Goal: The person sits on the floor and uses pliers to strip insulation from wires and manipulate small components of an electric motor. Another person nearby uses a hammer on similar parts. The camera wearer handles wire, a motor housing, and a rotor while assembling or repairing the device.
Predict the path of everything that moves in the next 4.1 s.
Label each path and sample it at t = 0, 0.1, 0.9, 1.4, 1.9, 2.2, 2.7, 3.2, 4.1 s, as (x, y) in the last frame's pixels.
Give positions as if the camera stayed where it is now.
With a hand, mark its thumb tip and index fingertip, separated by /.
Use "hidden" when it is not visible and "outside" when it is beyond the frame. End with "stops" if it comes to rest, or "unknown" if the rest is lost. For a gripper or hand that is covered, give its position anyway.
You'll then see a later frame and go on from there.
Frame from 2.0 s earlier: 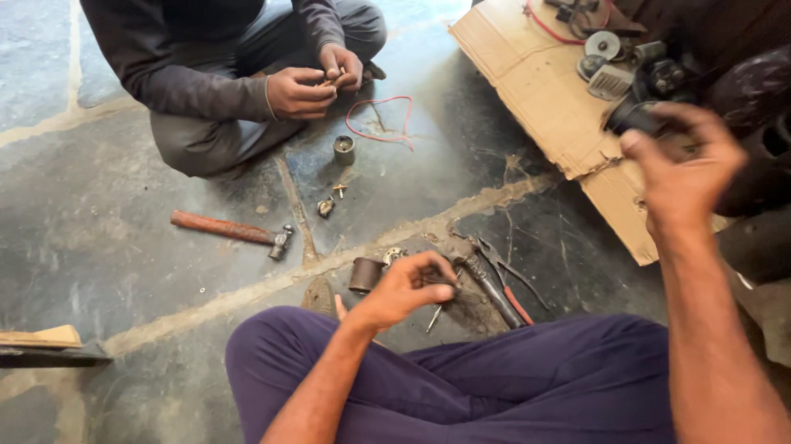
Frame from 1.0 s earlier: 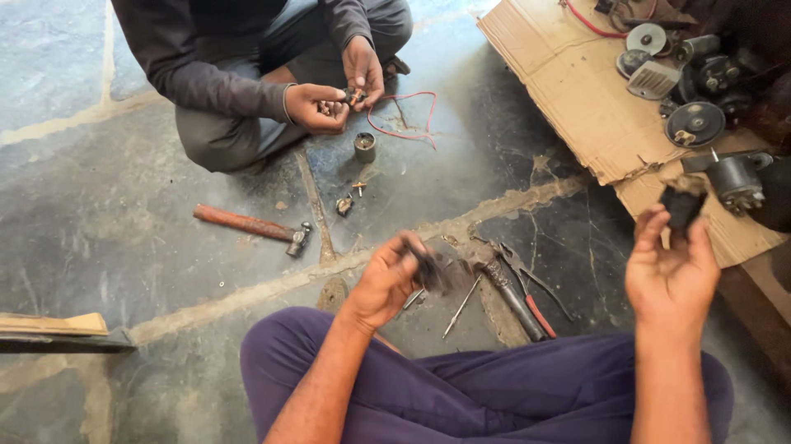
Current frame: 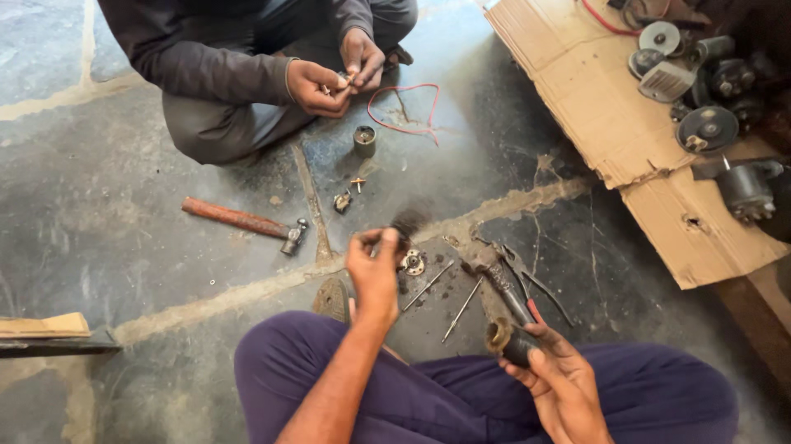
black cylindrical coil spool: (514, 342) (524, 337) (643, 244) (657, 200) (594, 225) (517, 292) (531, 321) (549, 238) (462, 317)
tangled bundle of dark wire: (399, 234) (449, 260) (513, 331) (538, 338) (459, 285) (438, 254) (419, 253) (483, 348) (401, 239)
left hand: (402, 236)/(395, 233) (439, 263)/(435, 254) (487, 318)/(489, 297) (513, 322)/(516, 302) (462, 291)/(472, 272) (422, 266)/(425, 247) (426, 271)/(418, 242) (465, 355)/(480, 330) (397, 239)/(411, 225)
right hand: (541, 354)/(533, 330) (549, 348)/(547, 317) (636, 270)/(646, 241) (649, 239)/(662, 212) (607, 264)/(611, 234) (518, 292)/(515, 267) (552, 326)/(539, 299) (559, 251)/(565, 230) (462, 336)/(462, 301)

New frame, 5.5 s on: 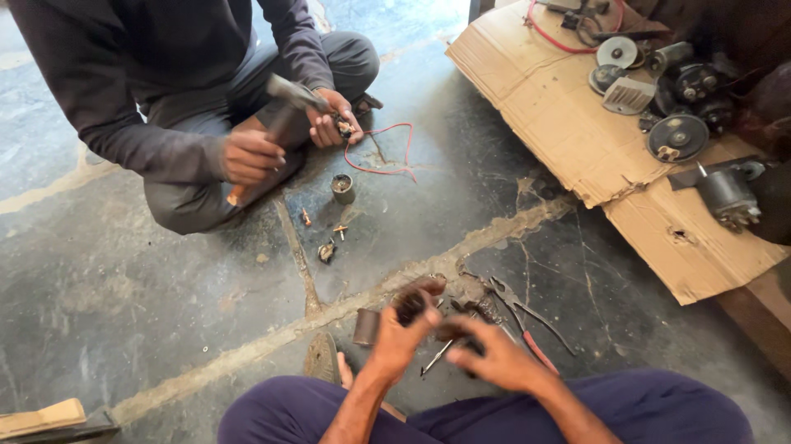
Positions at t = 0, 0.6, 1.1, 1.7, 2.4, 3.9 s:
black cylindrical coil spool: (462, 340) (485, 329) (428, 370) (473, 327) (499, 326) (426, 350)
tangled bundle of dark wire: (414, 303) (459, 342) (366, 286) (437, 327) (450, 331) (373, 302)
left hand: (436, 316)/(439, 306) (473, 372)/(458, 359) (387, 276)/(390, 288) (458, 345)/(448, 324) (468, 348)/(439, 321) (348, 290)/(386, 295)
right hand: (454, 353)/(447, 330) (483, 323)/(477, 307) (432, 383)/(425, 377) (467, 333)/(464, 318) (494, 322)/(483, 312) (419, 377)/(416, 333)

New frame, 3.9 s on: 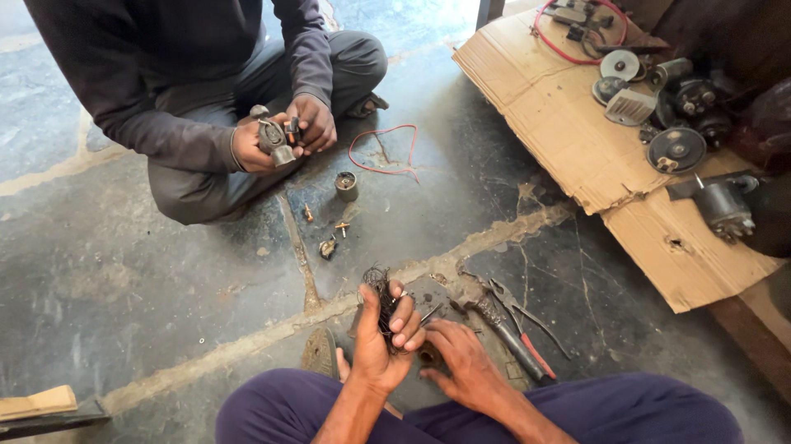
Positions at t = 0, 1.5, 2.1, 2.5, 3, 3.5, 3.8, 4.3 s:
black cylindrical coil spool: (431, 353) (472, 328) (520, 289) (450, 347) (490, 346) (445, 375) (490, 314) (534, 320)
tangled bundle of dark wire: (383, 302) (433, 315) (460, 362) (360, 291) (416, 299) (394, 298) (396, 301) (432, 305)
left hand: (360, 289)/(397, 296) (456, 346)/(436, 313) (473, 397)/(460, 386) (392, 283)/(389, 286) (429, 298)/(421, 301) (423, 297)/(414, 294) (391, 286)/(409, 296) (456, 321)/(436, 301)
right hand: (424, 380)/(422, 336) (489, 352)/(462, 326) (513, 304)/(521, 273) (468, 363)/(442, 339) (476, 373)/(485, 328) (461, 393)/(436, 368) (472, 342)/(484, 301) (535, 355)/(528, 311)

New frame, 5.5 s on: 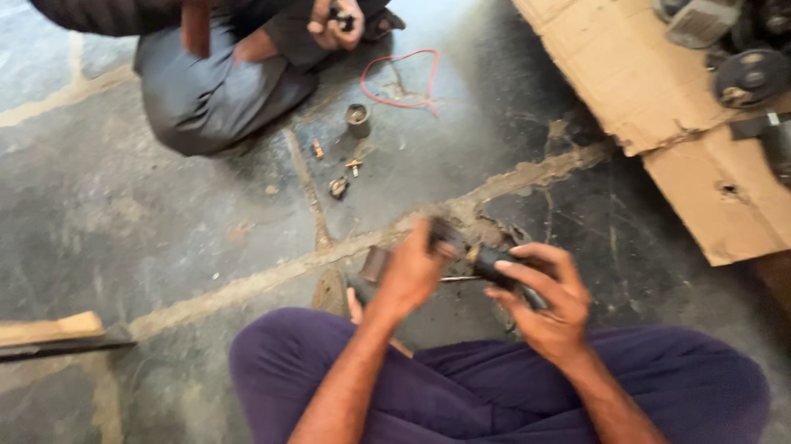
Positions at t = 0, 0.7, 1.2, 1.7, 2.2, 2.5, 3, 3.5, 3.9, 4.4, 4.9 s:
black cylindrical coil spool: (494, 264) (501, 278) (458, 352) (498, 288) (532, 252) (493, 375) (489, 301) (489, 384) (458, 379) (589, 240) (450, 369)
tangled bundle of dark wire: (444, 237) (448, 262) (379, 220) (442, 259) (411, 251) (410, 229) (374, 222) (422, 249) (432, 237) (523, 324) (442, 241)
left hand: (451, 237)/(438, 224) (470, 260)/(474, 262) (403, 212)/(404, 217) (473, 266)/(467, 259) (372, 225)/(415, 239) (409, 219)/(418, 229) (403, 212)/(405, 225) (438, 233)/(438, 239) (454, 246)/(441, 225) (524, 332)/(526, 310) (463, 246)/(436, 233)
right hand: (498, 288)/(509, 263) (506, 300)/(516, 262) (480, 362)/(471, 324) (497, 307)/(494, 272) (521, 274)/(532, 248) (525, 384)/(505, 341) (492, 329)/(486, 288) (511, 405)/(484, 365) (477, 402)/(456, 362) (579, 260)/(608, 232) (481, 384)/(467, 348)

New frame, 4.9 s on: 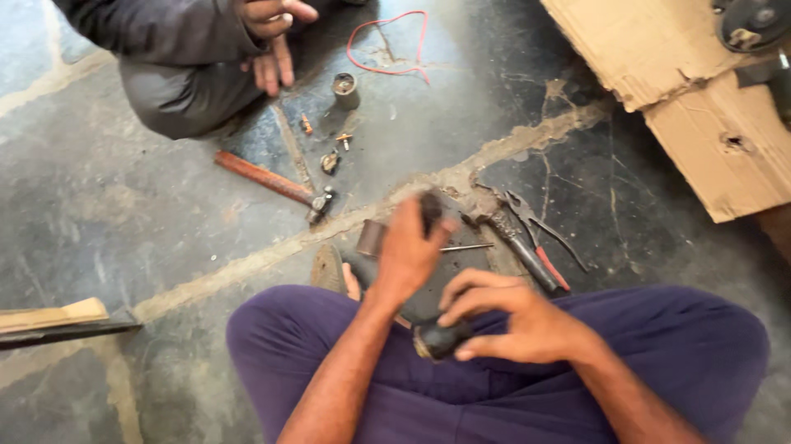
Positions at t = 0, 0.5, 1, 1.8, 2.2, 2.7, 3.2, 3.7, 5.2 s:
black cylindrical coil spool: (440, 338) (491, 251) (568, 215) (443, 301) (499, 256) (540, 243) (514, 228) (503, 231) (504, 249)
tangled bundle of dark wire: (430, 212) (406, 214) (472, 262) (380, 205) (423, 216) (460, 244) (470, 266) (462, 276) (454, 263)
left hand: (451, 216)/(424, 204) (392, 203)/(400, 194) (448, 223)/(462, 240) (383, 195)/(376, 205) (394, 195)/(420, 215) (437, 210)/(451, 229) (449, 220)/(453, 241) (441, 221)/(448, 247) (460, 221)/(455, 258)
right hand: (471, 350)/(456, 316) (489, 265)/(493, 237) (544, 230)/(559, 203) (463, 314)/(455, 284) (496, 271)/(502, 244) (520, 251)/(530, 227) (507, 243)/(519, 218) (496, 249)/(507, 224) (511, 255)/(513, 230)

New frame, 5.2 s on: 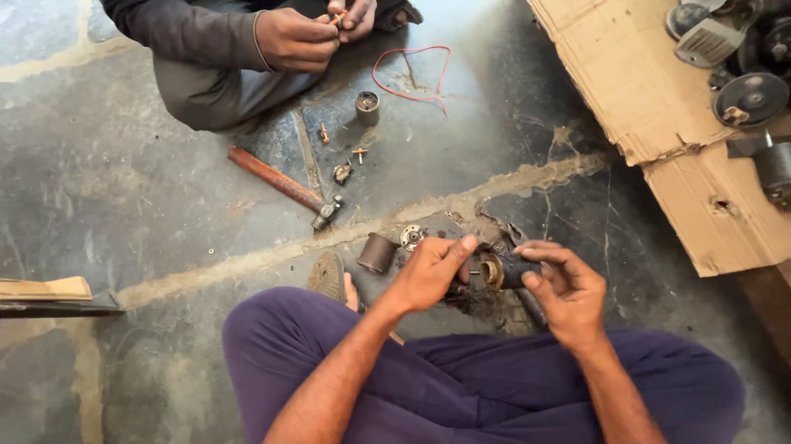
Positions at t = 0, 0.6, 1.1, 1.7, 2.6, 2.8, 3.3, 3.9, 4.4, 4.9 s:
black cylindrical coil spool: (508, 271) (486, 297) (465, 291) (432, 309) (473, 251) (483, 247) (485, 271) (493, 257) (506, 242) (493, 258)
tangled bundle of dark wire: (457, 281) (421, 234) (418, 229) (375, 220) (402, 214) (425, 231) (426, 216) (422, 252) (493, 299) (401, 225)
left hand: (467, 240)/(457, 277) (407, 204)/(417, 229) (403, 205)/(415, 225) (357, 203)/(371, 220) (361, 197)/(407, 210) (387, 200)/(427, 219) (423, 230)/(433, 214) (412, 219)/(433, 235) (470, 275)/(484, 279) (373, 208)/(414, 218)
right hand: (515, 277)/(518, 253) (490, 312)/(488, 290) (482, 308)/(481, 277) (452, 320)/(446, 280) (479, 270)/(487, 245) (499, 251)/(502, 238) (489, 287)/(494, 265) (502, 265)/(501, 241) (526, 245)/(513, 242) (500, 268)/(495, 237)

